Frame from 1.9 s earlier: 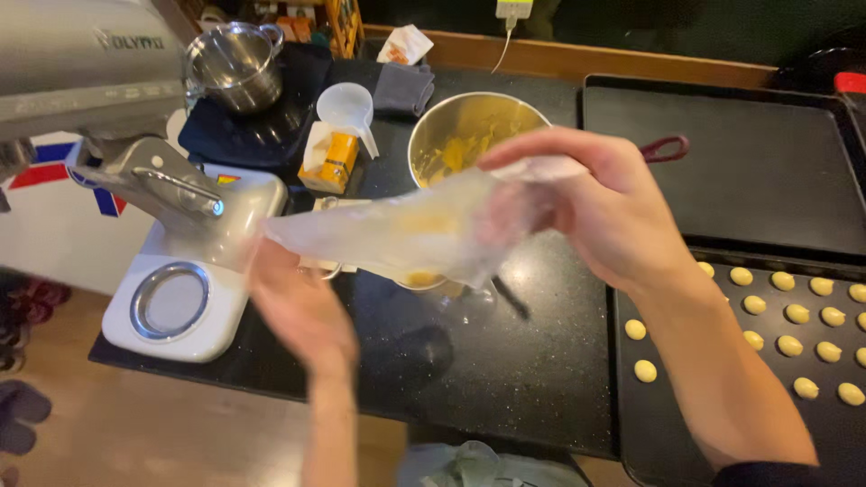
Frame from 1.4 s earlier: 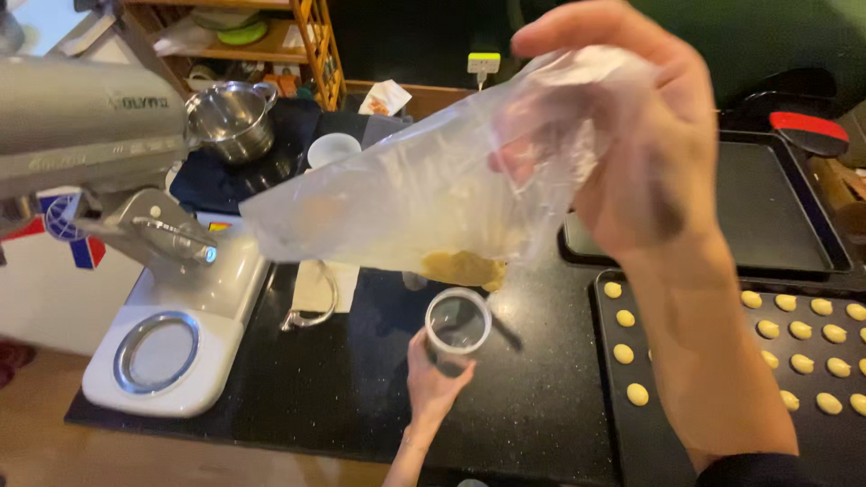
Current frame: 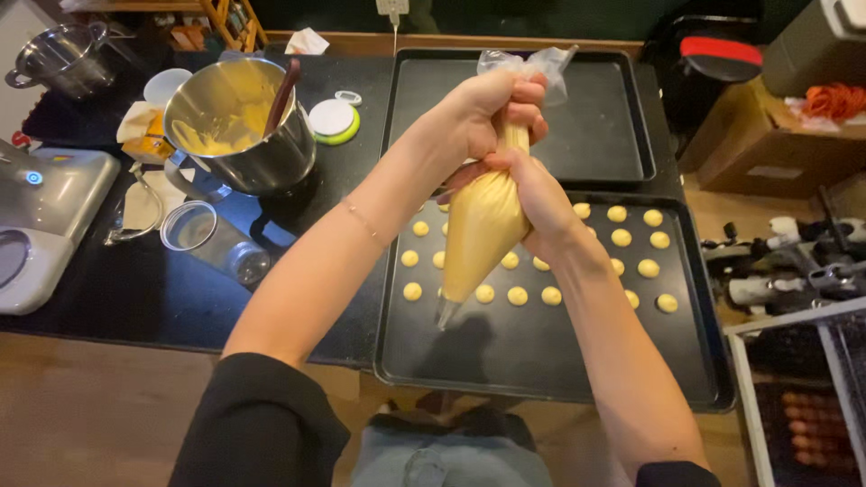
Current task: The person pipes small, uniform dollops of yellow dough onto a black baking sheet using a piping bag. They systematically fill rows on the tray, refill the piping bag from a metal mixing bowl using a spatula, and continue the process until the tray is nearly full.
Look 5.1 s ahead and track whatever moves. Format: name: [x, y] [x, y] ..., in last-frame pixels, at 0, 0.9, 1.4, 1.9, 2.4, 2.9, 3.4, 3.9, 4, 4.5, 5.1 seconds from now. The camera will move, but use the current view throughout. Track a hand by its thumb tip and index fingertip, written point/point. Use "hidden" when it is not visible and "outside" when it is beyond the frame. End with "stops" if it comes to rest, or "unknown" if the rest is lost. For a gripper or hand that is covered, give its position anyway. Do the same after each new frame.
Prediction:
clear plastic piping bag: [484, 223] [486, 264] [492, 305] [469, 321] [466, 325] [468, 326] [480, 320] [490, 320] [501, 325] stops
metal piping nozzle: [447, 315] [418, 306] [437, 292] [429, 314] [428, 313] [428, 314] [431, 316] [437, 312] [449, 314] [462, 317] [463, 315]
left hand: [532, 83]/[538, 84] [490, 186]/[503, 187] [488, 302]/[508, 293] [446, 338]/[488, 334] [445, 339]/[485, 335] [447, 342]/[486, 338] [444, 342]/[485, 328] [449, 335]/[487, 318] [456, 336]/[494, 320] [477, 327]/[515, 328] [477, 324]/[515, 325]
right hand: [495, 164]/[461, 175] [514, 231]/[516, 195] [524, 293]/[528, 291] [471, 298]/[481, 303] [471, 303]/[480, 311] [471, 303]/[479, 313] [510, 304]/[514, 303] [532, 308]/[536, 304] [539, 309]/[542, 306] [533, 311]/[535, 312] [540, 311]/[539, 314]

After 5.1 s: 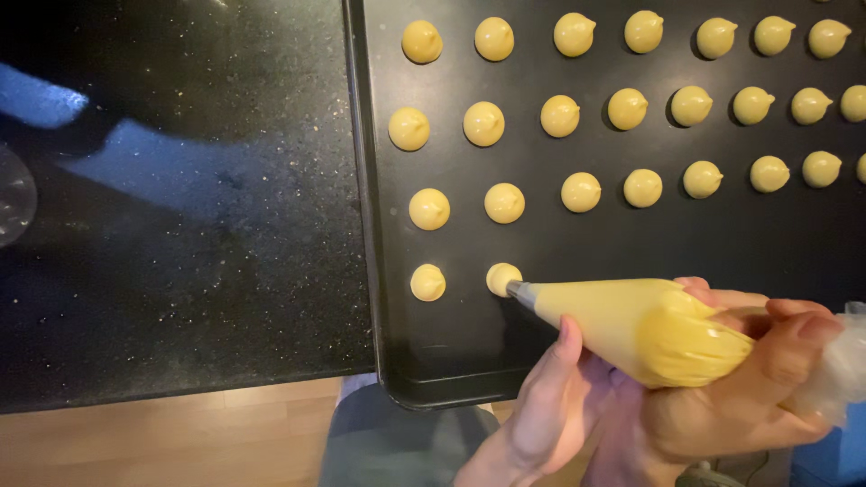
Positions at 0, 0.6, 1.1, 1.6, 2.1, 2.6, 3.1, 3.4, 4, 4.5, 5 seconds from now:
clear plastic piping bag: [643, 329] [658, 320] [693, 322] [693, 320] [702, 306] [760, 330] [722, 302] [721, 305] [725, 297] [762, 303] [742, 295]
metal piping nozzle: [521, 292] [533, 289] [570, 282] [572, 282] [576, 281] [617, 283] [610, 267] [608, 269] [610, 269] [636, 261] [626, 261]
left hand: [565, 322]/[630, 303] [591, 322]/[645, 300] [618, 309]/[679, 295] [614, 310]/[674, 300] [643, 316]/[684, 288] [694, 328]/[726, 295] [653, 293]/[705, 288] [656, 297]/[702, 292] [677, 300]/[708, 280] [699, 294]/[741, 287] [675, 286]/[723, 281]
right hand: [810, 343]/[749, 319] [822, 322]/[788, 300] [844, 330]/[807, 306] [853, 327]/[805, 310] [865, 305]/[834, 290] outside outside/[860, 286] outside/[862, 284] outside/[850, 290] outside outside/[857, 283]

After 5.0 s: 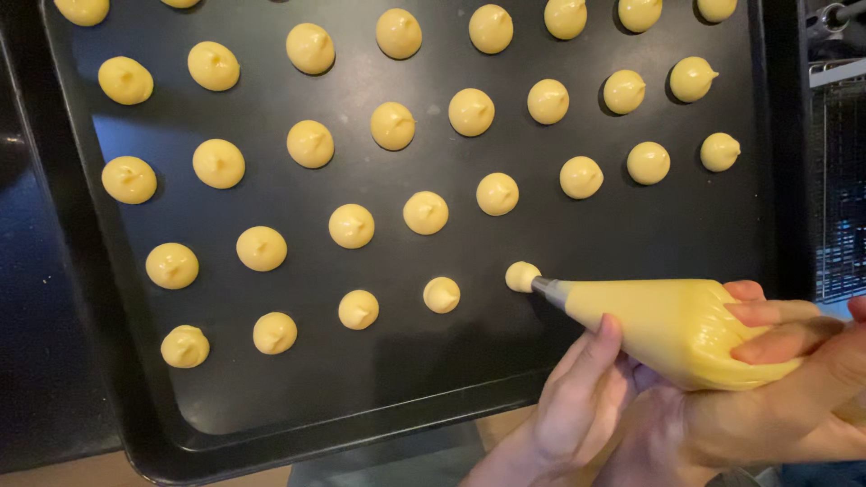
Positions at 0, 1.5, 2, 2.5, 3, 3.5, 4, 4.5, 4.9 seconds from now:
clear plastic piping bag: [679, 329] [723, 322] [718, 310] [722, 291] [808, 325] [746, 294] [745, 287] [745, 289] [830, 311]
metal piping nozzle: [549, 289] [599, 287] [596, 278] [593, 271] [650, 291] [628, 267] [624, 268] [627, 272] [686, 276]
left hand: [604, 318]/[662, 306] [655, 307]/[711, 295] [645, 299]/[698, 290] [654, 298]/[690, 266] [737, 333]/[748, 284] [680, 290]/[722, 279] [687, 292]/[724, 271] [711, 292]/[734, 267] [781, 302]/[795, 282]
right hand: [856, 347]/[810, 313] outside outside/[850, 289] outside outside outside outside outside outside

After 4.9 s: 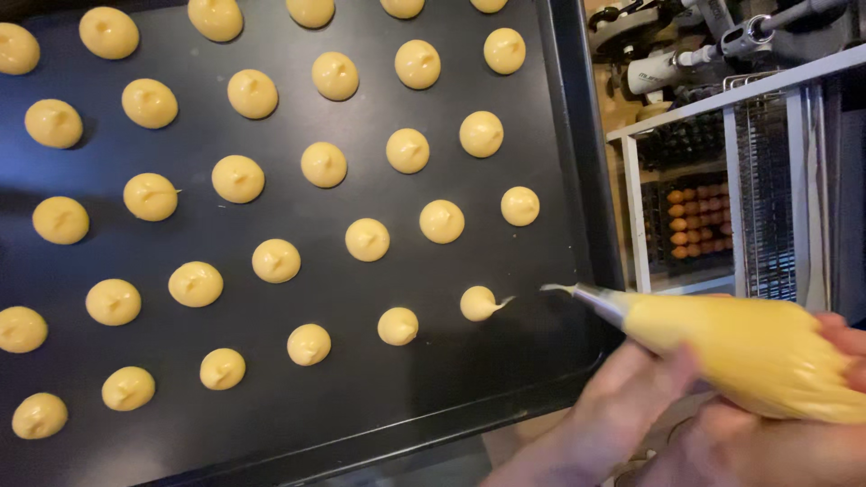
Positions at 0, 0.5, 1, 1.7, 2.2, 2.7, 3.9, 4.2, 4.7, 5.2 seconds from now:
clear plastic piping bag: [744, 352] [703, 332] [689, 316] [763, 357] [675, 252] [670, 271] [756, 325] [678, 415] outside outside
metal piping nozzle: [599, 302] [580, 294] [563, 294] [605, 320] [549, 238] [550, 268] [581, 310] [519, 385] outside outside
left hand: [682, 343]/[714, 313] [638, 316]/[688, 307] [637, 320]/[675, 297] [714, 366]/[726, 317] [605, 265]/[666, 236] [601, 289]/[662, 260] [704, 388]/[698, 300] [649, 471]/[646, 359] outside outside
right hand: outside/[817, 371] [862, 345]/[771, 377] outside/[843, 282] outside/[847, 330] outside/[774, 288] [865, 237]/[830, 193] outside/[855, 301] [840, 389]/[789, 422] outside outside

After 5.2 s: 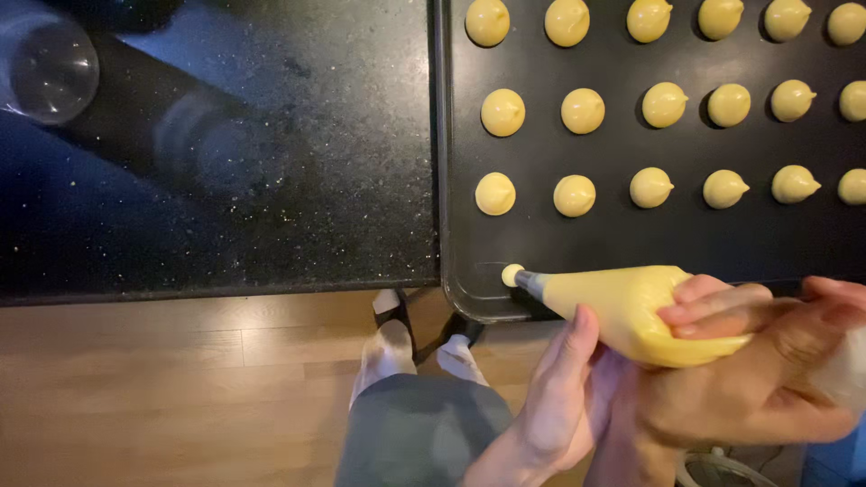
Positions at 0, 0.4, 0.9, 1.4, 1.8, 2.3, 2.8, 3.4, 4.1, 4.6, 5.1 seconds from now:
clear plastic piping bag: [639, 314] [635, 314] [641, 304] [734, 328] [703, 302] [709, 303] [705, 313] [791, 339] hidden hidden hidden
metal piping nozzle: [530, 283] [523, 279] [527, 278] [591, 279] [593, 269] [591, 253] [621, 267] [676, 293] hidden hidden hidden
left hand: [579, 311]/[639, 296] [576, 315]/[633, 295] [601, 321]/[636, 289] [679, 342]/[705, 285] [646, 297]/[698, 288] [654, 303]/[704, 292] [581, 288]/[621, 244] [652, 317]/[692, 235] unknown
right hand: [815, 331]/[773, 297] [824, 329]/[784, 300] [836, 299]/[802, 274] outside/[863, 302] outside outside outside/[853, 277] outside unknown

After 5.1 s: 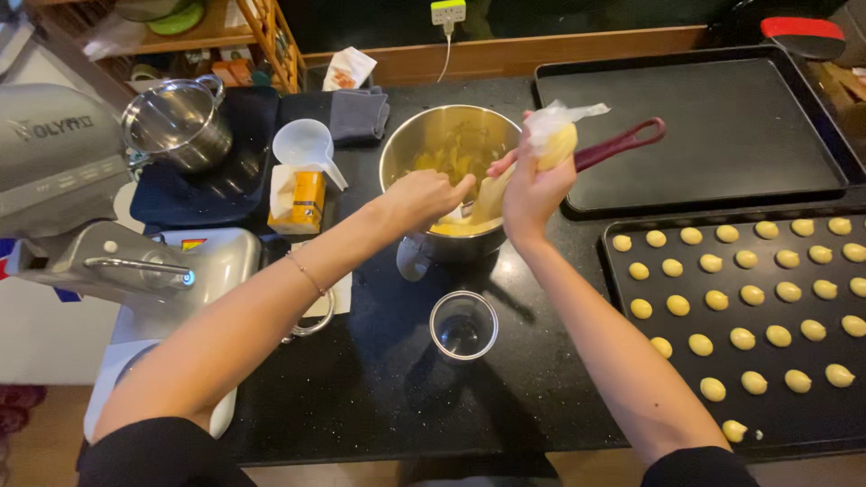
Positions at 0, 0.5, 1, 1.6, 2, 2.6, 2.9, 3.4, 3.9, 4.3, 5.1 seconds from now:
clear plastic piping bag: [503, 183] [513, 198] [513, 197] [507, 200] [494, 207] [461, 188] [443, 192] [451, 175] [406, 170] [445, 165] [459, 185]
metal piping nozzle: hidden hidden hidden [371, 225] [323, 278] [326, 276] [326, 276] [326, 276] hidden hidden hidden
left hand: [435, 211]/[462, 178] [450, 222]/[470, 208] [450, 244]/[452, 239] [374, 245]/[338, 216] [335, 275]/[302, 265] [334, 275]/[310, 269] [374, 173]/[377, 164] [267, 227]/[266, 213] [407, 67]/[441, 87] [449, 51]/[447, 53] [426, 94]/[432, 96]
right hand: [528, 128]/[531, 119] [546, 139]/[546, 130] [552, 138]/[547, 126] [552, 132]/[546, 125] [538, 143]/[531, 136] [446, 135]/[446, 118] [427, 141]/[411, 120] [447, 116]/[424, 140] [395, 136]/[407, 150] [420, 114]/[403, 148] [445, 136]/[423, 128]

